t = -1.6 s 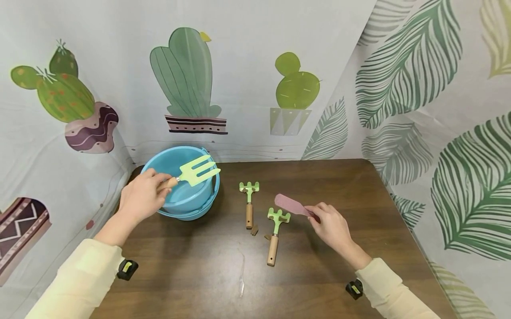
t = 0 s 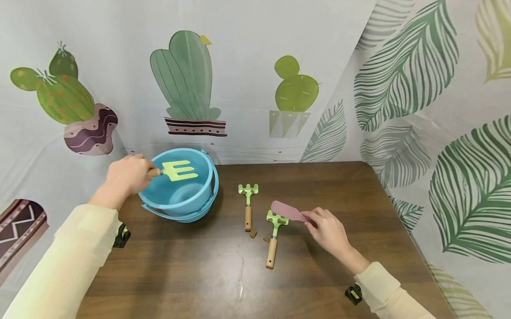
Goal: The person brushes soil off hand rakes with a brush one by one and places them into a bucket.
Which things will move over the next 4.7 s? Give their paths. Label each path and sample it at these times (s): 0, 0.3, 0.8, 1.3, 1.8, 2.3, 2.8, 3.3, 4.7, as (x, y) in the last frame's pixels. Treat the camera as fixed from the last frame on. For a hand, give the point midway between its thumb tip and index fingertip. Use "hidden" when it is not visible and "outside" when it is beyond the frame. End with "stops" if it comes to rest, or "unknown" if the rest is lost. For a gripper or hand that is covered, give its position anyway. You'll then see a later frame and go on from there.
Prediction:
green hand fork with wooden handle: (165, 171) (166, 171) (168, 172) (171, 176) (173, 182) (178, 186) (182, 191) (177, 201) (176, 198)
left hand: (158, 172) (161, 171) (165, 171) (168, 175) (170, 181) (174, 187) (177, 192) (174, 198) (175, 184)

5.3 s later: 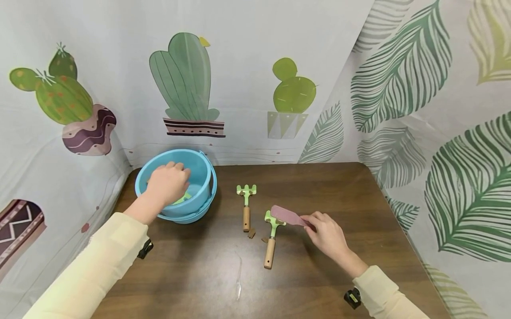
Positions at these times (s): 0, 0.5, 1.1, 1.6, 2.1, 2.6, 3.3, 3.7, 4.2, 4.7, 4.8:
left hand: (188, 180) (202, 181) (218, 187) (225, 193) (232, 198) (237, 206) (245, 212) (250, 215) stops

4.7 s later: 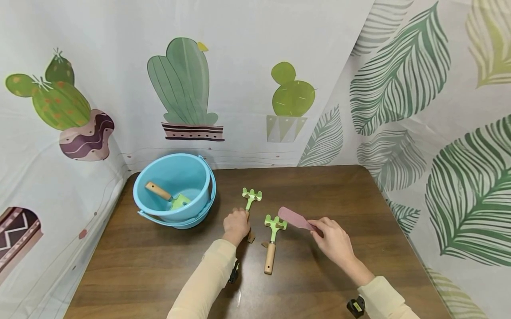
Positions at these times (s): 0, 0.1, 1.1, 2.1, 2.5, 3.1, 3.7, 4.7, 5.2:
pink brush: (300, 222) (300, 222) (301, 221) (298, 219) (297, 218) (293, 216) (281, 214) (267, 214) (265, 213)
green hand rake with wooden handle: (248, 206) (249, 207) (246, 207) (243, 208) (242, 207) (242, 208) (241, 208) (240, 212) (240, 212)
left hand: (247, 220) (246, 220) (241, 217) (237, 218) (234, 217) (233, 217) (232, 219) stops
right hand: (312, 229) (312, 229) (314, 229) (311, 226) (309, 225) (305, 223) (293, 220) (280, 221) (278, 219)

